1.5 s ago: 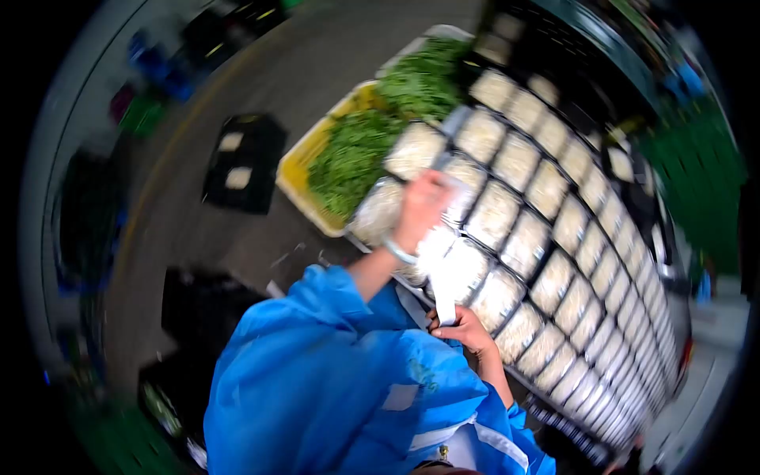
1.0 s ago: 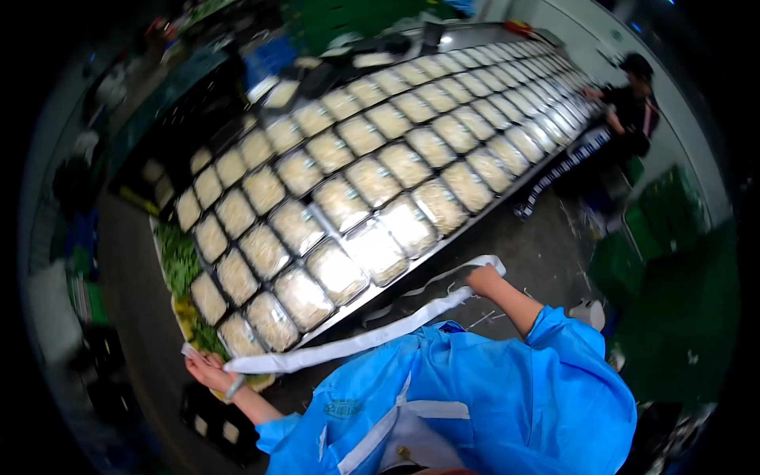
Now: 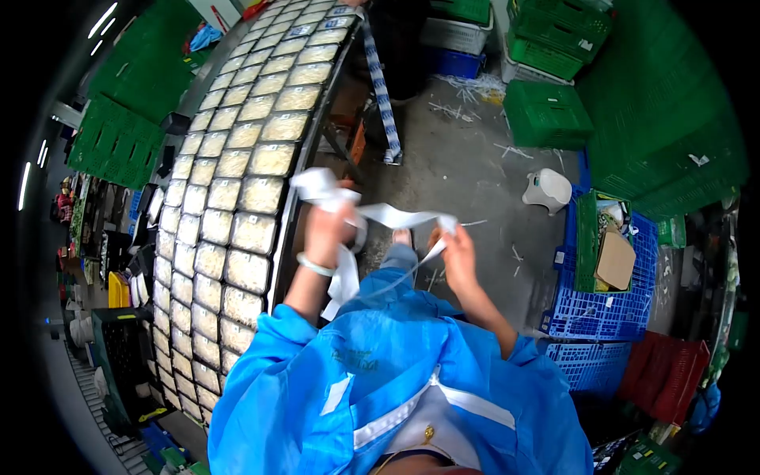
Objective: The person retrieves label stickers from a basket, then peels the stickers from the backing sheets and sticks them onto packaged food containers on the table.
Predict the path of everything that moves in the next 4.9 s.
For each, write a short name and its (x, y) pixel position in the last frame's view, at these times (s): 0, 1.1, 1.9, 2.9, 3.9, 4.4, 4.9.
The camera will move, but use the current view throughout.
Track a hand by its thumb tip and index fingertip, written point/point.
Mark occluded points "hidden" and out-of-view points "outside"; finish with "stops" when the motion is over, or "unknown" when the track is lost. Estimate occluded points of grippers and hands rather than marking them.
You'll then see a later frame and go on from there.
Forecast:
empty white backing strip: (350, 216) (440, 66) hidden hidden hidden hidden hidden
left hand: (348, 210)/(351, 209) (459, 70)/(457, 73) (375, 131)/(372, 131) (453, 58)/(449, 59) outside outside outside
right hand: (440, 235)/(436, 225) (449, 55)/(440, 60) (460, 52)/(459, 51) outside outside outside outside

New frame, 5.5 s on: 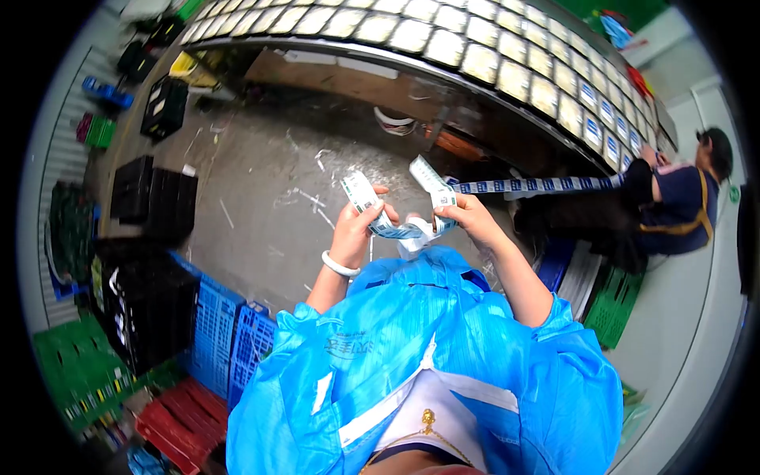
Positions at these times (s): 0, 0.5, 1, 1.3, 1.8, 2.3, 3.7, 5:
long strip of green-and-white labels: (401, 226) (356, 130) (250, 84) (204, 56) (155, 82) (160, 61) (157, 21) (187, 19)
left hand: (381, 203)/(387, 192) (322, 128)/(289, 113) (239, 61)/(247, 57) (202, 61)/(206, 55) (153, 83)/(159, 78) (161, 60)/(164, 59) (156, 18)/(160, 17) (191, 14)/(190, 16)
right hand: (437, 209)/(434, 212) (373, 124)/(365, 123) (289, 134)/(295, 134) (225, 58)/(227, 51) (160, 76)/(155, 66) (165, 49)/(164, 51) outside (222, 6)/(224, 8)

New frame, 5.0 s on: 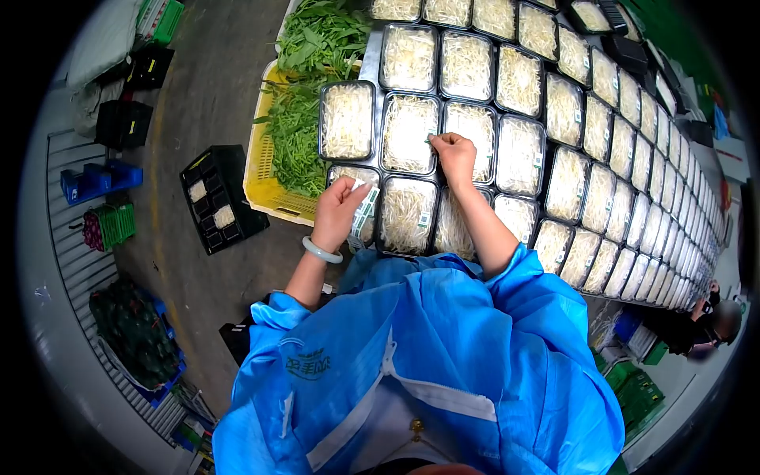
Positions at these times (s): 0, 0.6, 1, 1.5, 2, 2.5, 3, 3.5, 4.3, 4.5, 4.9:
long strip of green-and-white labels: (363, 214) (356, 215) (336, 215) (321, 211) (340, 193) (418, 182) (432, 184) (421, 188) (418, 193) (410, 194) (411, 182)
small QR label sticker: hidden hidden (340, 194) (362, 118) stops
small QR label sticker: hidden hidden hidden hidden hidden (446, 152) (495, 106) (535, 86) stops
small QR label sticker: hidden hidden hidden hidden hidden hidden hidden hidden (440, 153) (465, 126) (484, 68)
left hand: (363, 188)/(362, 195) (360, 184)/(353, 195) (337, 191)/(335, 197) (318, 182)/(315, 198) (336, 151)/(334, 171) (428, 145)/(425, 149) (437, 137)/(424, 147) (424, 139)/(413, 147) (422, 153)/(420, 152) (410, 147)/(402, 153) (404, 136)/(397, 140)
right hand: (431, 138)/(436, 142) (368, 194)/(373, 187) (348, 199)/(355, 192) (360, 118)/(363, 129) (352, 170)/(357, 163) (450, 157)/(451, 154) (499, 114)/(497, 120) (542, 86)/(542, 87) (442, 160)/(449, 155) (467, 123)/(472, 132) (492, 65)/(489, 67)

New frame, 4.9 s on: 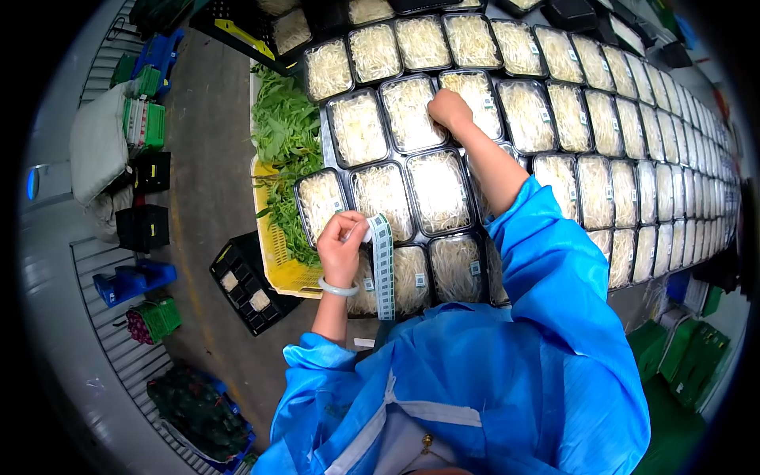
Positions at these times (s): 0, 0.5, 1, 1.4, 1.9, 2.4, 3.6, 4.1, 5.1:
long strip of green-and-white labels: (382, 265) (373, 267) (358, 268) (355, 255) (374, 252) (376, 215) (383, 201) (365, 206) (359, 210)
small QR label sticker: hidden (361, 223) (374, 126) stops
small QR label sticker: hidden hidden hidden hidden (457, 53) (490, 40) stops
small QR label sticker: hidden hidden hidden hidden hidden hidden hidden (362, 148) (389, 46)
left hand: (364, 224)/(359, 230) (356, 227)/(356, 218) (339, 230)/(336, 227) (337, 215)/(333, 209) (360, 214)/(359, 212) (364, 174)/(360, 174) (377, 157)/(376, 156) (355, 156)/(356, 151) (346, 167)/(341, 170)
right hand: (437, 104)/(437, 106) (369, 231)/(367, 214) (372, 123)/(376, 129) (345, 185)/(350, 180) (464, 59)/(463, 65) (489, 38)/(503, 38) (439, 33)/(443, 35) (371, 158)/(376, 145) (388, 44)/(397, 49)

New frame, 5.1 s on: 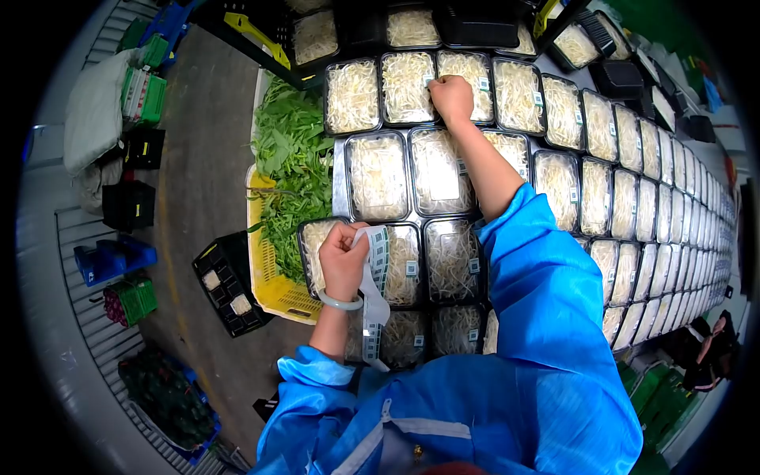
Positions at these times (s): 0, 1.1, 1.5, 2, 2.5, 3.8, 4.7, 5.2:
long strip of green-and-white labels: (375, 289) (359, 293) (359, 301) (359, 324) (352, 386) outside (591, 468) (583, 435)
small QR label sticker: hidden (347, 217) (373, 91) (374, 93) (374, 93) hidden hidden hidden
left hand: (365, 235)/(360, 240) (343, 247)/(340, 249) (345, 256)/(341, 257) (331, 284)/(327, 289) (285, 361)/(282, 363) outside (614, 466)/(616, 467) (639, 376)/(639, 377)
right hand: (429, 82)/(436, 89) (358, 217)/(360, 212) (374, 86)/(380, 87) (351, 241)/(340, 235) (378, 412)/(360, 397) outside outside outside/(537, 473)

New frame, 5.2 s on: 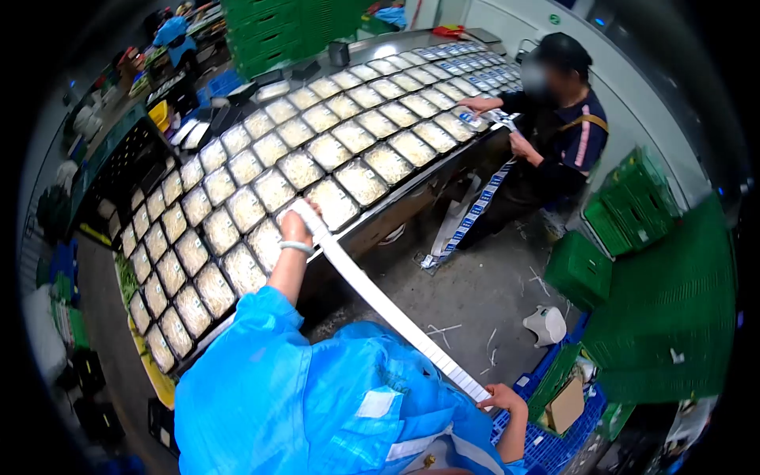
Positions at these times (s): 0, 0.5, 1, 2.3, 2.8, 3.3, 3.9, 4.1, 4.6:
long strip of green-and-white labels: (380, 303) (564, 260) (619, 229) (622, 153) (641, 134) (669, 144) (664, 179) (668, 174) (668, 158)
short strip of green-and-white labels: hidden hidden hidden (650, 161) (650, 161) (650, 161) (650, 161) (648, 163) (663, 130)
left hand: (302, 200)/(308, 200) (571, 266)/(574, 269) (613, 235)/(614, 233) (606, 141)/(609, 141) (640, 124)/(644, 128) (669, 134)/(669, 133) (648, 162)/(644, 157) (648, 163)/(644, 159) (657, 126)/(653, 122)
right hand: (479, 408)/(480, 400) (572, 284)/(572, 279) (620, 225)/(622, 226) (634, 167)/(628, 165) (639, 148)/(633, 143) (669, 147)/(668, 147) (668, 173)/(669, 169) (667, 168)/(669, 163) (666, 164)/(667, 161)

